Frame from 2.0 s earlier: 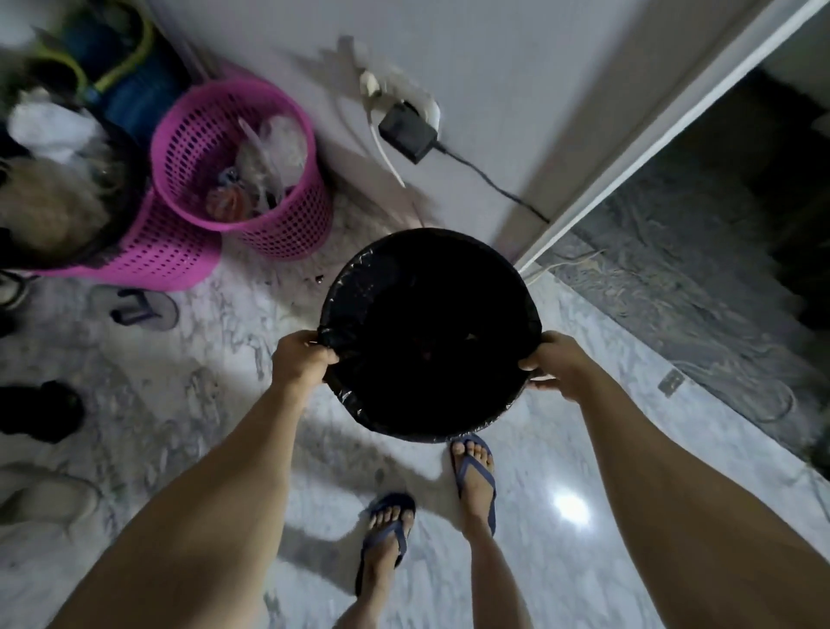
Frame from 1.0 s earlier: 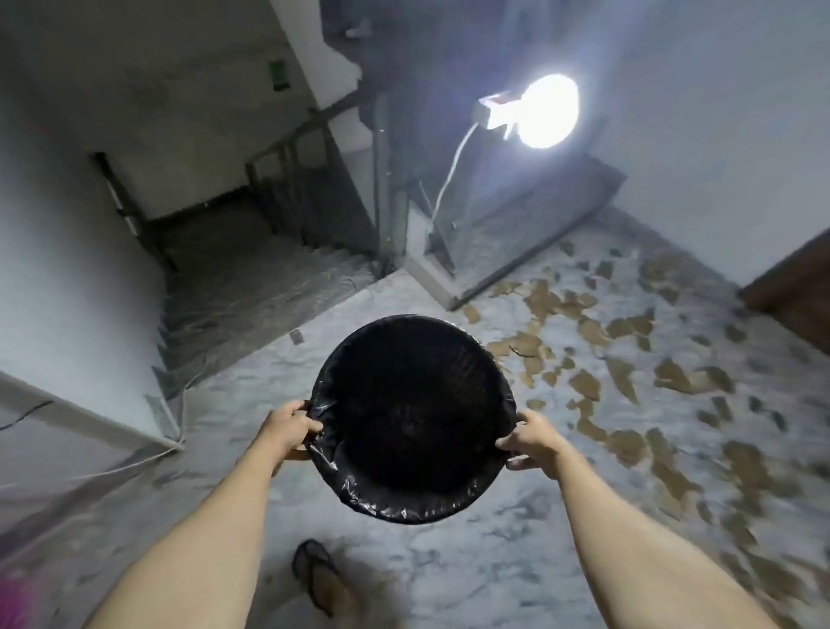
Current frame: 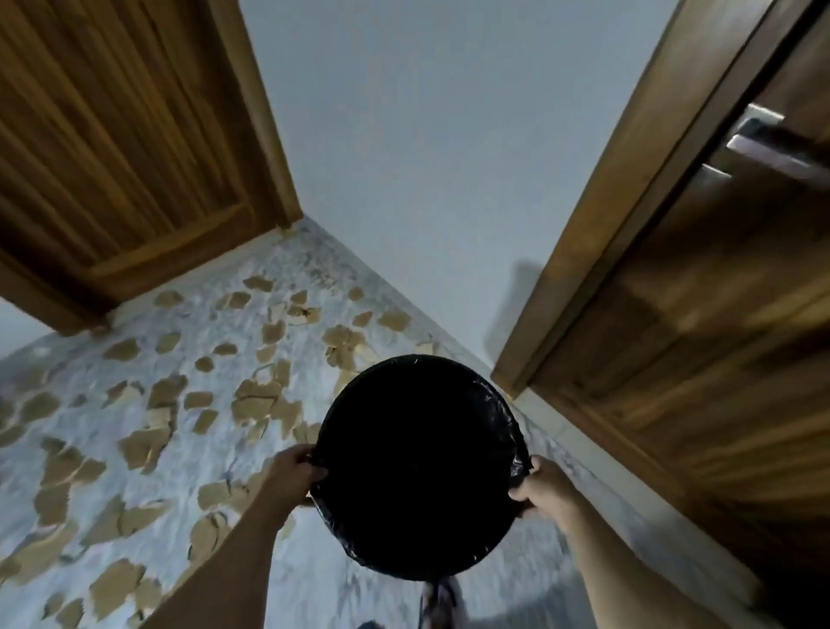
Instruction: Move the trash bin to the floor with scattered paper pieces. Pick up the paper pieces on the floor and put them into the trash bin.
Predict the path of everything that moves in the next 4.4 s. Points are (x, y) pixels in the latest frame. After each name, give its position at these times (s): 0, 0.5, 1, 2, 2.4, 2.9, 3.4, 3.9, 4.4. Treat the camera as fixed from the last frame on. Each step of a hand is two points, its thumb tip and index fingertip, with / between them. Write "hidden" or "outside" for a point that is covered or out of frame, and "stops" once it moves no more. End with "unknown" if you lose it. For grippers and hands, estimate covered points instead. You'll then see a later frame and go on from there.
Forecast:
pink trash bin with black liner: (420, 467) (462, 426) (468, 440) (443, 437) stops
bunch of cardboard scraps with printed piece: hidden (345, 417) (345, 417) (345, 417) (345, 417) (345, 410) (345, 459) (332, 439) (331, 438)
bunch of brown and cream cardboard scraps: hidden hidden hidden (375, 436) (375, 436) (373, 437) (376, 428) (374, 427) (355, 447)
left hand: (316, 479)/(325, 461) (400, 409)/(406, 401) (412, 428)/(416, 420) (376, 414)/(370, 408) (341, 416)/(332, 408) (354, 415)/(338, 413) (344, 457)/(340, 448) (333, 441)/(327, 430) (335, 441)/(328, 426)
right hand: (511, 499)/(511, 478) (517, 450)/(521, 443) (516, 468)/(519, 459) (424, 397)/(430, 383) (367, 424)/(371, 418) (367, 445)/(369, 433) (365, 434)/(378, 417) (361, 430)/(370, 415) (351, 456)/(352, 436)

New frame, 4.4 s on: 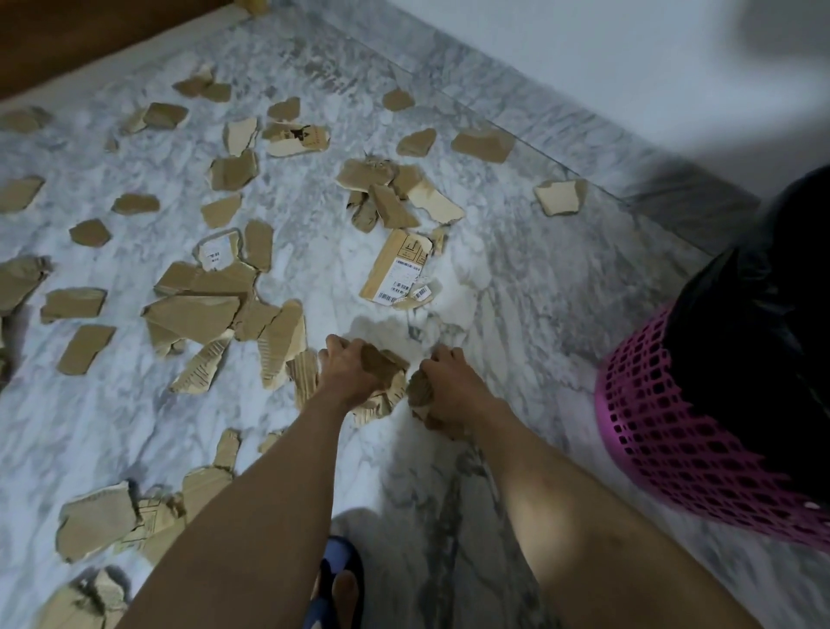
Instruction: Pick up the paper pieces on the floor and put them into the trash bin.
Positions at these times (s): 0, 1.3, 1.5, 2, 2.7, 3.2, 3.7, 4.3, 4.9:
bunch of cardboard scraps with printed piece: (379, 379) (314, 312) (290, 338) (300, 342) (230, 370) (198, 423) (227, 456) (188, 510) (175, 517)
bunch of brown and cream cardboard scraps: (431, 397) (414, 337) (378, 375) (379, 384) (308, 417) (310, 366) (300, 452) (275, 464) (252, 519)
left hand: (388, 386)/(369, 352) (342, 309)/(331, 308) (313, 332)/(294, 338) (310, 348)/(272, 332) (256, 359)/(240, 365) (220, 406)/(208, 414) (235, 462)/(225, 453) (203, 524)/(159, 512) (198, 523)/(177, 517)
right hand: (431, 419)/(427, 374) (388, 340)/(398, 308) (365, 390)/(359, 342) (367, 389)/(363, 360) (294, 427)/(297, 372) (289, 375)/(301, 353) (276, 463)/(256, 443) (252, 497)/(232, 440) (251, 528)/(229, 475)

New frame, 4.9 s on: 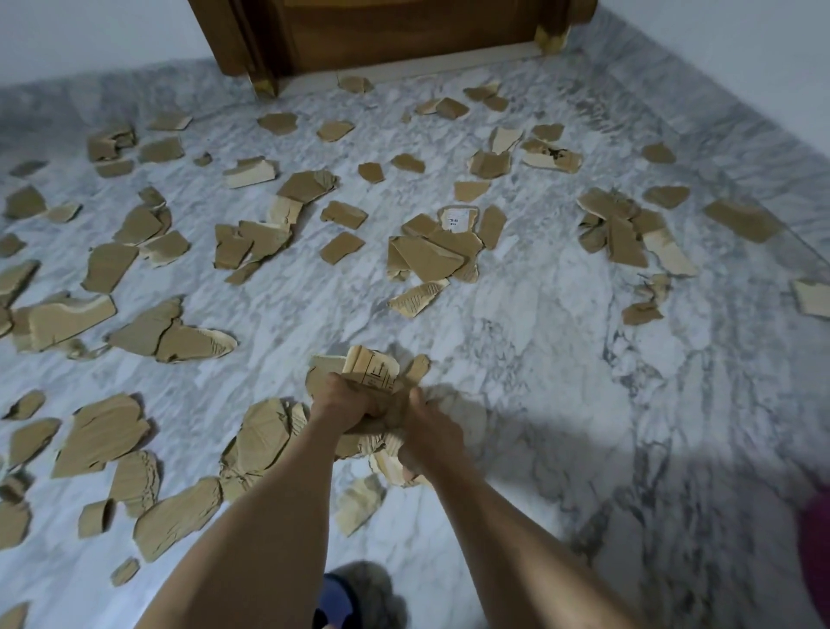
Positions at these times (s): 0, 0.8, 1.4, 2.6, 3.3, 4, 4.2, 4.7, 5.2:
bunch of cardboard scraps with printed piece: (363, 396) (305, 364) (272, 430) (308, 364) (350, 348) (381, 355) (356, 368) (145, 539) (177, 577)
bunch of brown and cream cardboard scraps: (406, 434) (431, 389) (418, 381) (364, 408) (393, 401) (457, 348) (437, 349) (351, 476) (351, 508)
left hand: (379, 410)/(360, 398) (322, 354)/(312, 349) (288, 421)/(279, 421) (328, 362)/(309, 355) (364, 354)/(344, 338) (396, 351)/(352, 337) (370, 367)/(354, 362) (172, 523)/(145, 521) (196, 555)/(138, 558)
right hand: (416, 437)/(414, 387) (423, 398)/(425, 373) (414, 389)/(410, 343) (360, 428)/(352, 375) (387, 414)/(388, 378) (445, 353)/(450, 317) (423, 358)/(430, 328) (349, 494)/(333, 426) (340, 532)/(335, 452)

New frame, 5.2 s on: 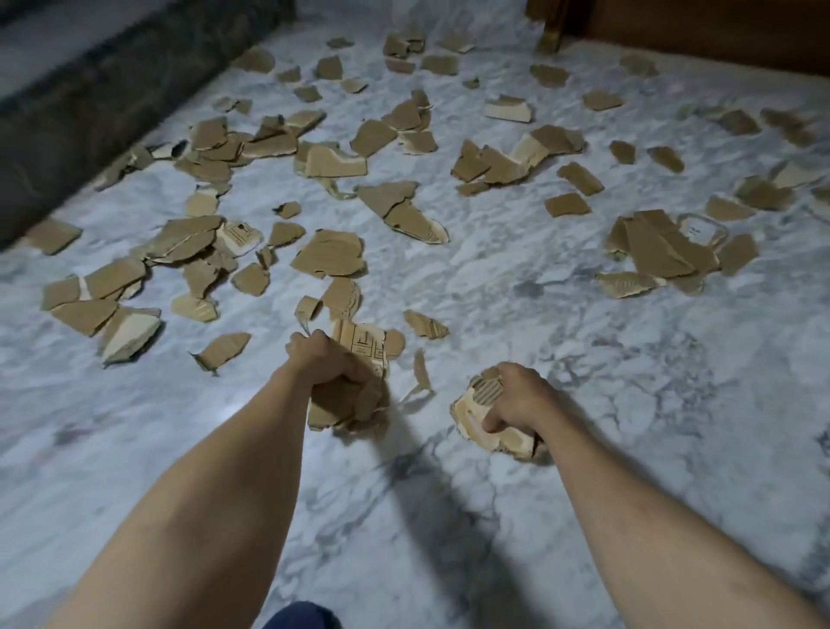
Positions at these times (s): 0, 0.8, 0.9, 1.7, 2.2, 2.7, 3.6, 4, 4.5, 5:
bunch of cardboard scraps with printed piece: (350, 379) (282, 399) (290, 395) (385, 454) (485, 341) (643, 305) (732, 305) outside outside outside
bunch of brown and cream cardboard scraps: (495, 415) (407, 369) (401, 363) (430, 353) (641, 310) outside outside outside outside outside
left hand: (375, 371)/(328, 351) (305, 398)/(290, 376) (315, 393)/(297, 371) (388, 443)/(384, 416) (491, 335)/(488, 316) (671, 305)/(630, 298) (766, 299)/(728, 291) outside outside outside
right hand: (484, 425)/(499, 365) (407, 386)/(398, 329) (408, 384)/(401, 337) (426, 366)/(435, 330) (630, 310)/(652, 279) outside outside outside outside outside

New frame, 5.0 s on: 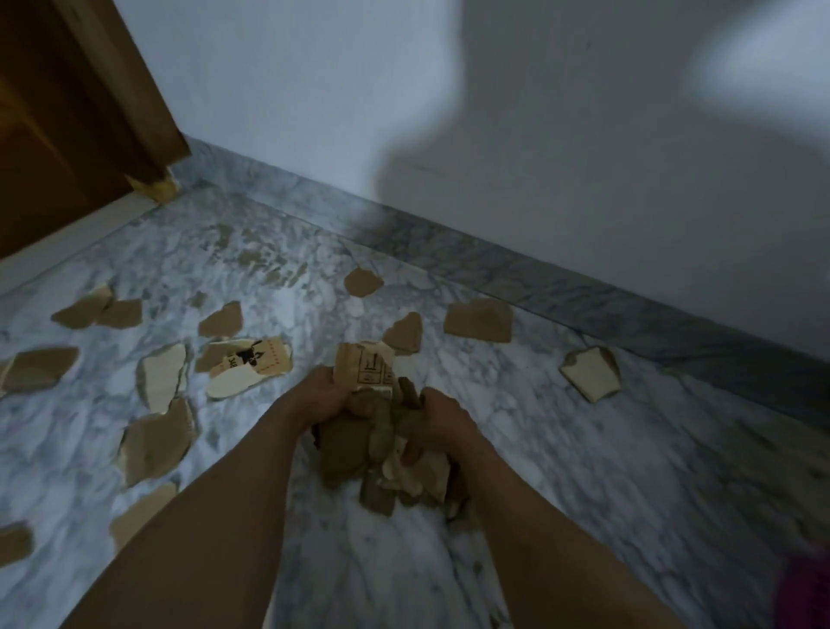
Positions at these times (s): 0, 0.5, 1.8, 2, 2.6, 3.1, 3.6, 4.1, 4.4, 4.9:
bunch of cardboard scraps with printed piece: (357, 415) (397, 459) (324, 479) (326, 475) (405, 360) (429, 375) (364, 440) (251, 461) (161, 473) (219, 563)
bunch of brown and cream cardboard scraps: (421, 460) (601, 392) (402, 436) (405, 432) (492, 343) (498, 351) (509, 450) (466, 540) (415, 473) (359, 453)
left hand: (371, 405)/(372, 384) (413, 456)/(397, 422) (341, 477)/(295, 418) (342, 474)/(299, 428) (425, 358)/(400, 330) (443, 378)/(434, 354) (381, 445)/(367, 422) (264, 458)/(248, 441) (178, 490)/(173, 462) (241, 539)/(160, 524)
right hand: (400, 456)/(419, 404) (579, 375)/(584, 374) (387, 440)/(390, 385) (386, 451)/(393, 394) (470, 348)/(494, 295) (470, 351)/(517, 306) (487, 457)/(490, 382) (453, 558)/(465, 490) (377, 479)/(418, 421) (333, 443)/(386, 396)

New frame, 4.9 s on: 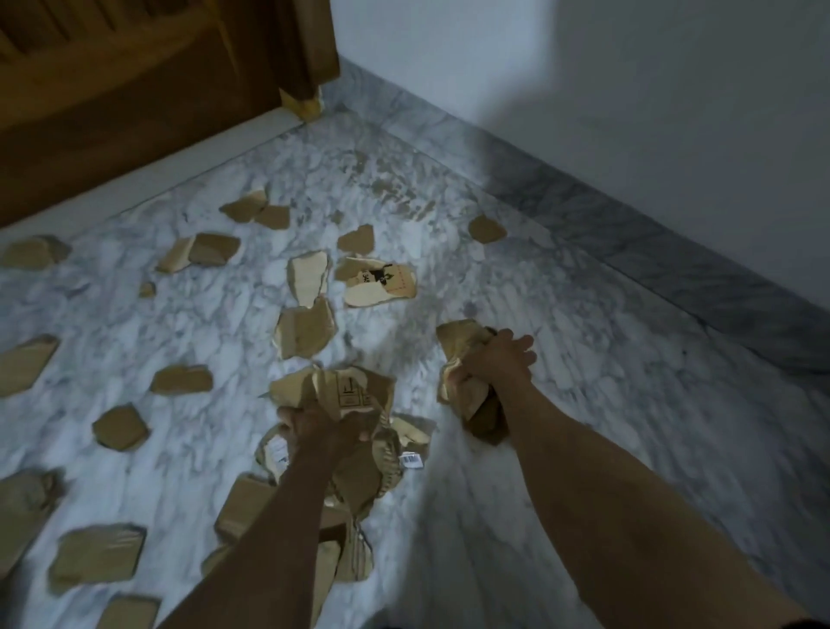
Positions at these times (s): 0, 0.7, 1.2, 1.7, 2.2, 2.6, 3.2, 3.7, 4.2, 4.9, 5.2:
bunch of cardboard scraps with printed piece: (353, 434) (329, 395) (315, 444) (342, 441) (266, 527) (280, 558) (224, 602) (177, 613) (189, 616) (126, 548) (155, 523)
bunch of brown and cream cardboard scraps: (472, 380) (428, 384) (470, 391) (455, 404) (395, 430) (402, 436) (353, 461) (348, 493) (403, 412) (333, 422) (309, 427)
left hand: (376, 420)/(308, 393) (345, 391)/(322, 375) (324, 430)/(306, 428) (352, 444)/(322, 417) (276, 531)/(285, 491) (274, 597)/(239, 503) outside/(202, 590) outside/(118, 613) outside/(162, 610) (139, 555)/(113, 535) (142, 535)/(118, 528)
right hand: (453, 366)/(503, 338) (411, 354)/(431, 344) (442, 377)/(472, 342) (428, 399)/(469, 355) (366, 434)/(404, 366) (369, 434)/(385, 396) (298, 477)/(325, 412) (314, 512)/(330, 415) (345, 413)/(426, 337) (295, 436)/(325, 360) (248, 462)/(294, 355)

